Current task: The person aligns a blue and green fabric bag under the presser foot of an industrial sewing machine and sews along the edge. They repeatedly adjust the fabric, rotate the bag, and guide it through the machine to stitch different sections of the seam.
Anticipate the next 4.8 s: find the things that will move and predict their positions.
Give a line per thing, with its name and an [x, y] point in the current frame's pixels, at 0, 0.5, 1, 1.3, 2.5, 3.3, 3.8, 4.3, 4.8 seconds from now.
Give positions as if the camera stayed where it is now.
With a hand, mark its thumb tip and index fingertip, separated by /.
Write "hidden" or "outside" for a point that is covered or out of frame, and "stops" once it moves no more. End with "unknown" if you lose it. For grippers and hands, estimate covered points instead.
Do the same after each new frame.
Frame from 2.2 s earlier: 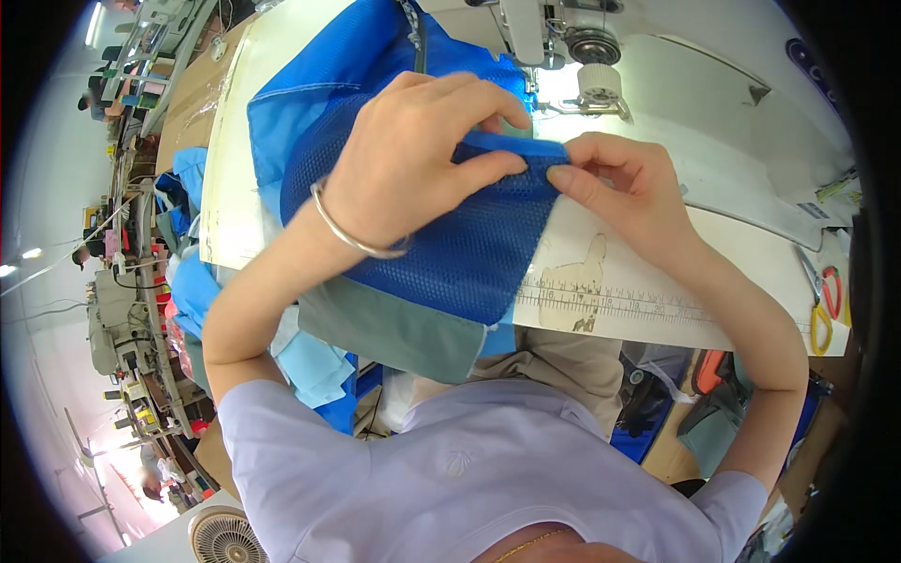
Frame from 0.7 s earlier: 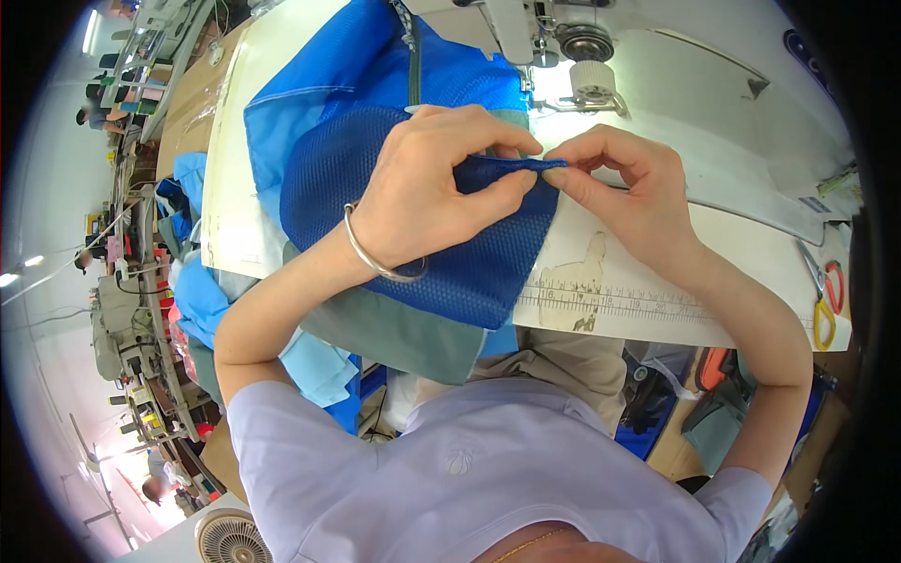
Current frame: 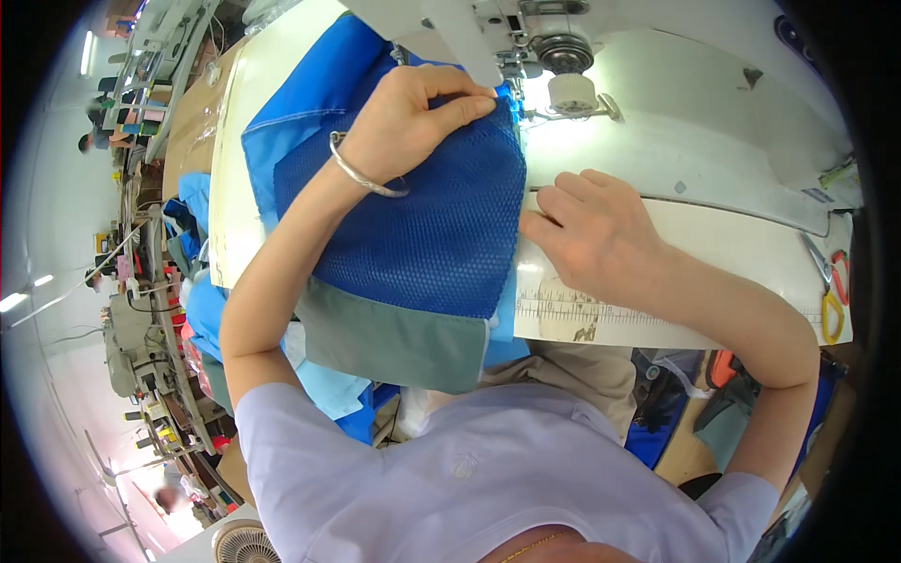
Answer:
left hand: [485, 107]/[485, 97] [491, 123]/[493, 108] [498, 122]/[503, 102] [497, 128]/[505, 110] [479, 126]/[514, 109] [474, 120]/[514, 109] [478, 120]/[518, 117] [479, 113]/[520, 114] [483, 125]/[524, 127]
right hand: [547, 240]/[532, 223] [539, 240]/[535, 228] [545, 242]/[534, 229] [549, 244]/[537, 228] [562, 211]/[548, 198] [563, 210]/[557, 201] [596, 108]/[593, 93] [638, 64]/[629, 40] [605, 92]/[615, 87]

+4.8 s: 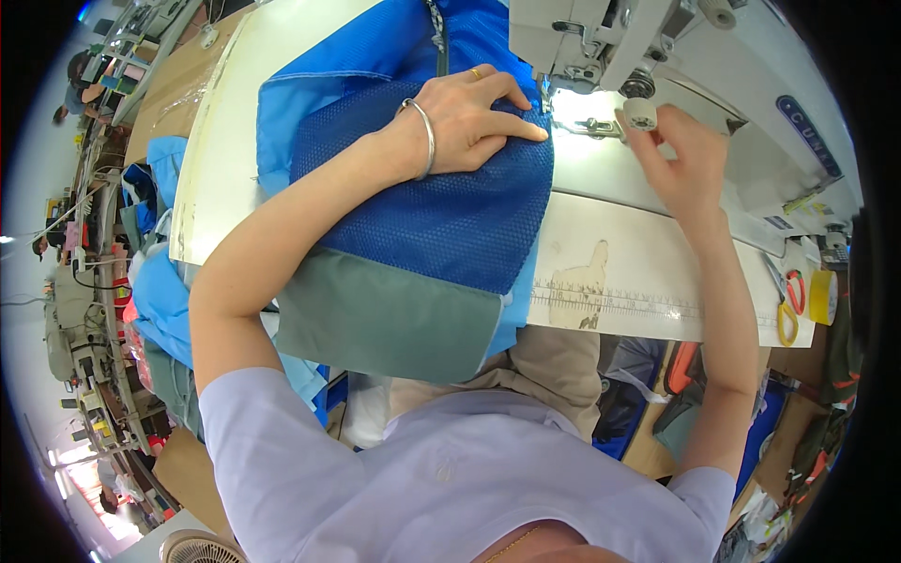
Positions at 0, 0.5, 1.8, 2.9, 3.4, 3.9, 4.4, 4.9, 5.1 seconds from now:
blue and green fabric bag: [415, 204] [413, 194] [405, 227] [411, 312] [414, 264] [419, 230] [416, 239] [416, 235] [424, 243]
left hand: [499, 127]/[539, 136] [496, 115]/[537, 120] [285, 309]/[297, 282] [366, 394]/[358, 364] [326, 190]/[315, 158] [320, 75]/[300, 39] [320, 100]/[337, 104] [295, 95]/[301, 65] [312, 156]/[320, 105]
right hand: [621, 117]/[630, 115] [588, 159]/[602, 162] [468, 355]/[461, 332] [358, 475]/[348, 431] [419, 425]/[408, 399] [450, 411]/[447, 385] [436, 433]/[418, 389] [450, 439]/[428, 390] [477, 460]/[442, 412]

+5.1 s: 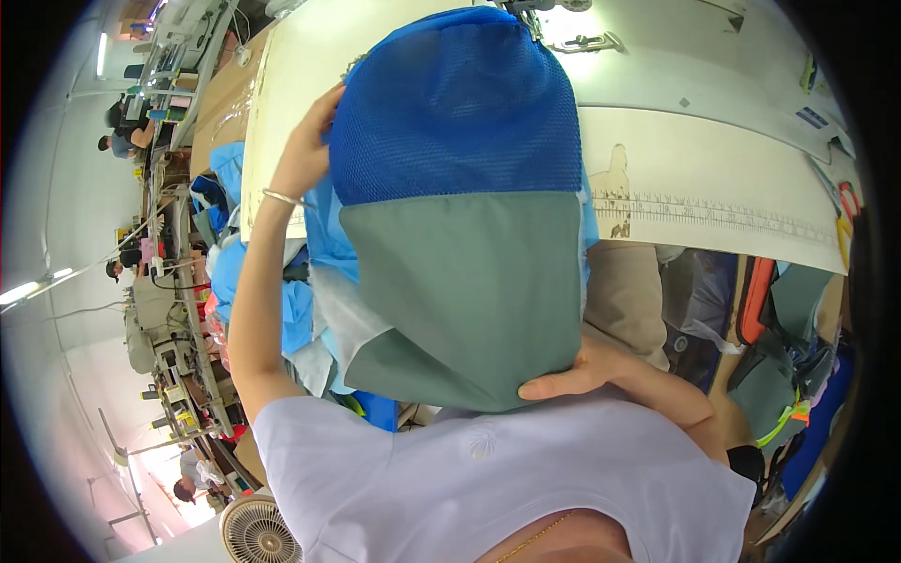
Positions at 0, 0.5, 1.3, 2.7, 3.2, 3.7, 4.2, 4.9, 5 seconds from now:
blue and green fabric bag: [458, 183] [431, 157] [427, 148] [428, 148] [430, 155] [432, 158] [427, 137] [424, 144] [424, 145]
left hand: [352, 129]/[350, 86] [375, 12]/outside [476, 153]/[490, 106] [460, 260]/[482, 233] [476, 277]/[495, 251] [490, 301]/[499, 273] [505, 99]/[498, 67] [514, 84]/[507, 62] [514, 81]/[508, 60]
right hand: [525, 399]/[494, 352] [459, 361]/[451, 342] [523, 251]/[527, 223] [491, 290]/[517, 323] [519, 274]/[526, 277] [504, 267]/[500, 281] [466, 280]/[497, 297] stops

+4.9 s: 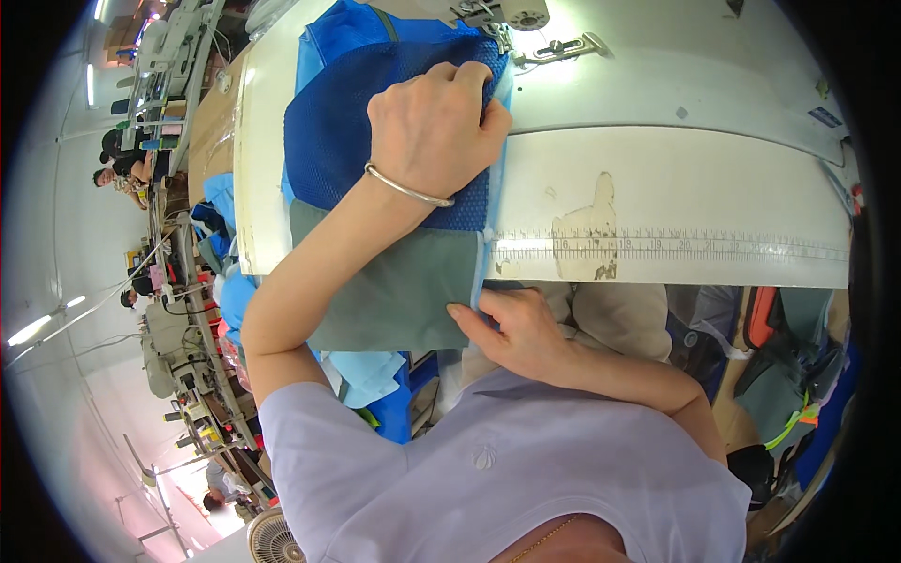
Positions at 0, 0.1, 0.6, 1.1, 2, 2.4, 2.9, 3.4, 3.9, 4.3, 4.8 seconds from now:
left hand: [486, 103]/[477, 79] [486, 100]/[477, 76] [488, 116]/[468, 100] [468, 106]/[460, 108] [470, 110]/[462, 116] [462, 110]/[467, 104] [476, 147]/[473, 138] [478, 122]/[485, 108] [486, 141]/[511, 122] [476, 135]/[489, 117] [468, 122]/[463, 110]
right hand: [453, 314]/[486, 327] [451, 316]/[483, 326] [488, 342]/[500, 325] [532, 119]/[513, 97] [534, 167]/[520, 147] [526, 168]/[512, 141] [523, 168]/[516, 142] [528, 189]/[510, 149] [535, 179]/[531, 159] [552, 97]/[536, 83] [550, 108]/[522, 92]

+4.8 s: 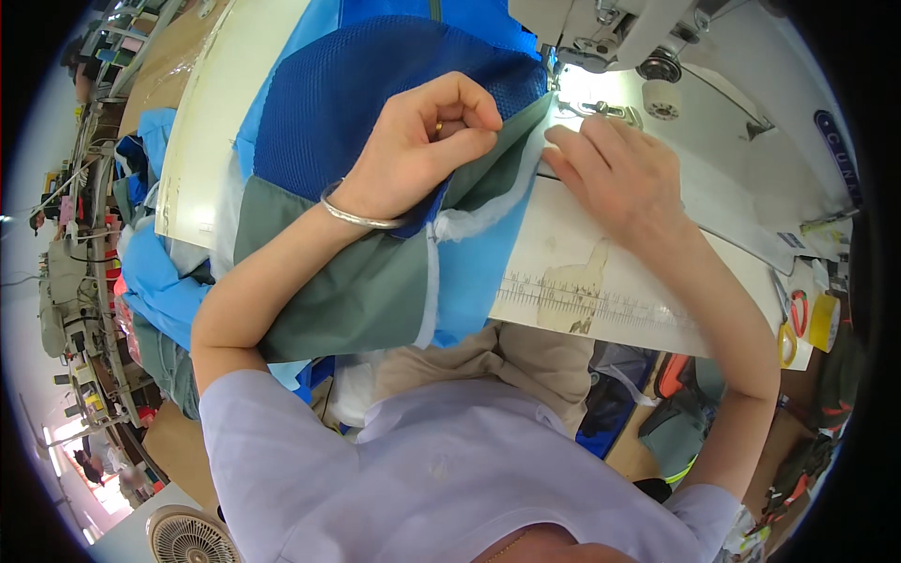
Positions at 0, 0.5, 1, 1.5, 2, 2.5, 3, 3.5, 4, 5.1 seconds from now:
blue and green fabric bag: [383, 172] [384, 172] [393, 176] [394, 179] [397, 170] [400, 165] [394, 167] [400, 170] stops
left hand: [488, 142]/[488, 128] [498, 146]/[509, 125] [481, 165]/[527, 134] [489, 165]/[537, 144] [500, 143]/[545, 125] [509, 191]/[540, 146] [450, 194]/[480, 166] [493, 203]/[505, 187] [470, 226]/[476, 211] [490, 159]/[541, 157]
right hand: [564, 157]/[551, 133] [544, 177]/[544, 163] [540, 197]/[541, 173] [544, 223]/[549, 197] [549, 206]/[548, 173] [567, 191]/[561, 161] [506, 308]/[504, 280] [466, 335]/[468, 297] [546, 251]/[552, 226] [535, 245]/[529, 215]

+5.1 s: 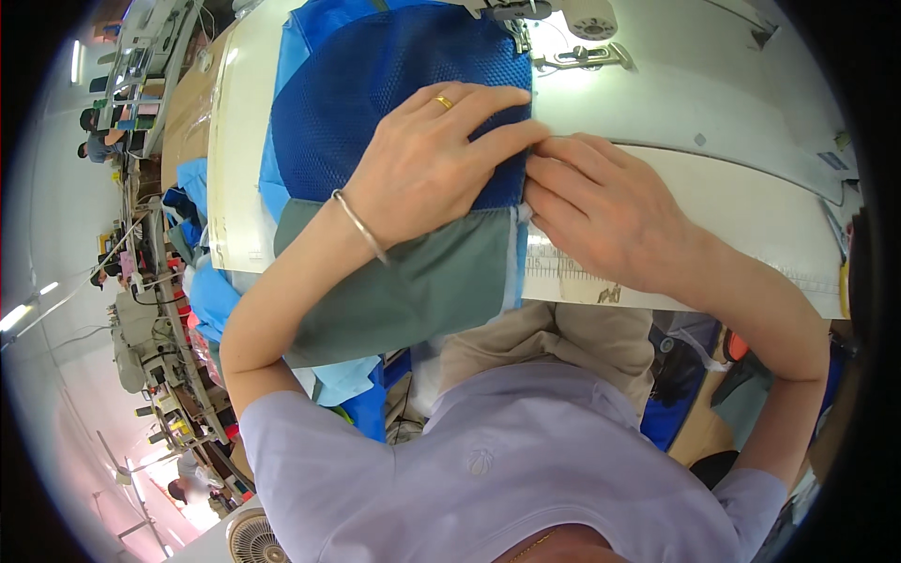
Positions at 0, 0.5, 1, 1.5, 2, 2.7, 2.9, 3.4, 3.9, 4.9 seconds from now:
blue and green fabric bag: [398, 169] [395, 164] [394, 170] [394, 171] [397, 175] [401, 168] [396, 140] [397, 126] [398, 134] [403, 138]
left hand: [481, 138]/[529, 123] [482, 147]/[517, 124] [483, 146]/[510, 126] [487, 146]/[508, 127] [485, 163]/[517, 134] [492, 157]/[526, 131] [493, 109]/[524, 95] [489, 101]/[513, 73] [443, 161]/[466, 123] [474, 157]/[478, 146]
right hand: [552, 215]/[536, 185] [550, 212]/[530, 185] [557, 211]/[537, 184] [557, 194]/[531, 173] [556, 201]/[539, 180] [573, 199]/[557, 174] [574, 164]/[555, 137] [563, 144]/[555, 114] [537, 214]/[538, 188] [558, 159]/[555, 144]

